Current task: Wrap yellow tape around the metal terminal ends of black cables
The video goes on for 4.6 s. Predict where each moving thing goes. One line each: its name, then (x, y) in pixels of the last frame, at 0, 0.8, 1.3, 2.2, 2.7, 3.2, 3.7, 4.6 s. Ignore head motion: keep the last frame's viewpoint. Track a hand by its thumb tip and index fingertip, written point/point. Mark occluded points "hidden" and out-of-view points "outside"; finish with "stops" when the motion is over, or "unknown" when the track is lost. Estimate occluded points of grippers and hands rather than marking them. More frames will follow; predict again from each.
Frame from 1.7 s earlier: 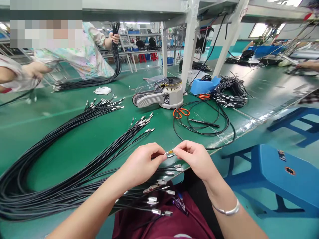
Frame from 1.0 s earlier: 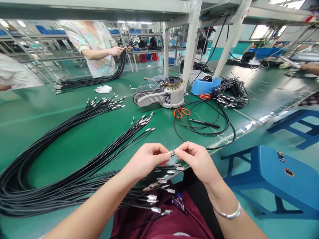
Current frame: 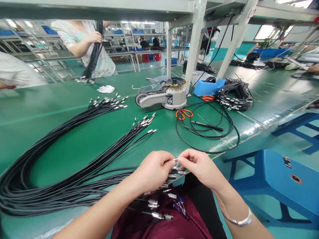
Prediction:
black cable with metal terminal: (175, 159) (168, 156) stops
black cable with metal terminal: (155, 131) (153, 126) (150, 130) (149, 136) (155, 128) (151, 128) (149, 126) (146, 124)
piece of yellow tape: hidden hidden hidden (177, 87) (168, 119) (153, 135) (151, 132) (150, 129)
left hand: (176, 163)/(176, 174) (153, 129)/(157, 128) (153, 131)/(154, 137) (157, 134)/(160, 138) (156, 131)/(158, 132) (153, 136)/(154, 136) (148, 139)/(150, 135) (145, 139)/(151, 131)
right hand: (178, 160)/(180, 164) (194, 139)/(194, 148) (179, 83)/(177, 91) (177, 84)/(177, 86) (169, 115)/(171, 120) (154, 134)/(157, 139) (150, 132)/(154, 137) (149, 132)/(153, 136)

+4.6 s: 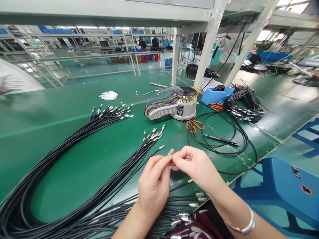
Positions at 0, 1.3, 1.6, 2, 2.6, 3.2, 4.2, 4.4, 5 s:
black cable with metal terminal: (171, 152) (168, 150) (168, 151) (168, 152) (168, 152) (169, 157) (182, 160) (184, 165) (183, 165)
piece of yellow tape: (172, 155) (167, 153) (167, 154) (167, 154) (166, 155) (168, 161) (182, 161) (184, 165) (185, 164)
left hand: (167, 165)/(175, 159) (166, 159)/(168, 162) (167, 158)/(168, 162) (166, 158)/(168, 165) (165, 157)/(167, 164) (168, 165)/(164, 180) (180, 168)/(185, 161) (184, 170)/(190, 173) (182, 171)/(183, 176)
right hand: (172, 159)/(177, 163) (170, 157)/(172, 160) (170, 157)/(171, 158) (170, 156)/(170, 158) (169, 158)/(170, 160) (171, 161)/(171, 163) (185, 161)/(185, 163) (187, 169)/(187, 170) (188, 161)/(189, 167)

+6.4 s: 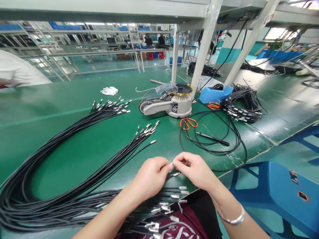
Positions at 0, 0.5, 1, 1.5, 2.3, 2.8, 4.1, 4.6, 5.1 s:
black cable with metal terminal: (153, 142) (153, 144) (151, 147) (150, 146) (151, 147) (149, 147) (148, 146) stops
piece of yellow tape: hidden hidden hidden (182, 97) (149, 151) (147, 150) (146, 148) stops
left hand: (172, 166)/(170, 178) (152, 143)/(154, 145) (150, 151)/(154, 151) (147, 150)/(151, 149) (146, 155)/(149, 153) (143, 156)/(148, 155) (142, 152)/(145, 152) (143, 153)/(145, 158) (143, 153)/(145, 158)
right hand: (174, 164)/(173, 168) (193, 158)/(191, 162) (184, 92)/(181, 96) (185, 94)/(183, 96) (149, 151)/(151, 156) (147, 151)/(149, 156) (146, 152)/(148, 155) (146, 152)/(147, 154) (146, 152)/(145, 154)

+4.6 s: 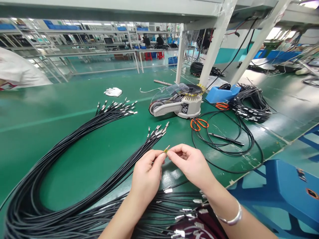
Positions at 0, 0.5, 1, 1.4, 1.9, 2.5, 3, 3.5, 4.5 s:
black cable with metal terminal: (167, 149) (167, 148) (167, 148) (167, 149) (168, 150) (170, 161) (177, 158) (180, 161) (185, 163)
piece of yellow tape: (165, 151) (166, 150) (165, 151) (166, 151) (166, 152) (168, 164) (175, 160) (178, 162) (184, 164)
left hand: (164, 155)/(166, 161) (166, 155)/(168, 161) (165, 154)/(167, 161) (165, 155)/(167, 162) (164, 155)/(166, 161) (165, 168)/(160, 181) (176, 164)/(174, 173) (179, 168)/(177, 177) (185, 166)/(181, 158)
right hand: (168, 154)/(168, 156) (168, 154)/(167, 156) (168, 154)/(168, 158) (168, 155)/(168, 158) (168, 155)/(168, 159) (170, 164)/(169, 164) (181, 160)/(177, 155) (183, 164)/(178, 159) (186, 161)/(187, 165)

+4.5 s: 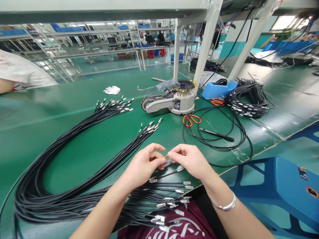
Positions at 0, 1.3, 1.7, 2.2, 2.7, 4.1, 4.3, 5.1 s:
black cable with metal terminal: hidden hidden hidden hidden hidden (174, 129) (175, 130) (168, 135)
left hand: (167, 159)/(164, 152) (168, 164)/(166, 169) (170, 163)/(169, 168) (167, 164)/(165, 175) (139, 151)/(140, 150) (173, 134)/(176, 133) (174, 137)/(174, 140) (166, 139)/(170, 137)
right hand: (168, 154)/(170, 158) (170, 157)/(172, 162) (171, 160)/(172, 164) (170, 161)/(171, 165) (186, 203)/(187, 211) (176, 125)/(176, 128) (177, 126)/(177, 130) (182, 88)/(180, 92)

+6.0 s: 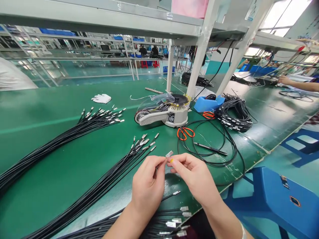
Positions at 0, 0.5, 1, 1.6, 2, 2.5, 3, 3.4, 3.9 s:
black cable with metal terminal: (169, 154) (169, 155) (168, 155) (168, 153) (167, 153) (169, 155) (170, 157) (174, 176) (182, 168)
piece of yellow tape: (171, 160) (169, 159) (167, 158) (166, 156) (166, 156) (167, 158) (168, 160) (173, 179) (180, 169)
left hand: (163, 163)/(167, 162) (162, 166)/(169, 164) (161, 166)/(169, 164) (161, 164)/(167, 155) (162, 160)/(165, 161) (165, 160)/(166, 167) (168, 163)/(168, 173) (173, 182)/(163, 195) (181, 172)/(179, 180)
right hand: (171, 160)/(170, 164) (168, 161)/(170, 166) (168, 161)/(169, 166) (167, 160)/(168, 165) (168, 160)/(168, 163) (169, 160)/(168, 164) (171, 162)/(171, 166) (174, 179)/(172, 173) (187, 168)/(186, 170)

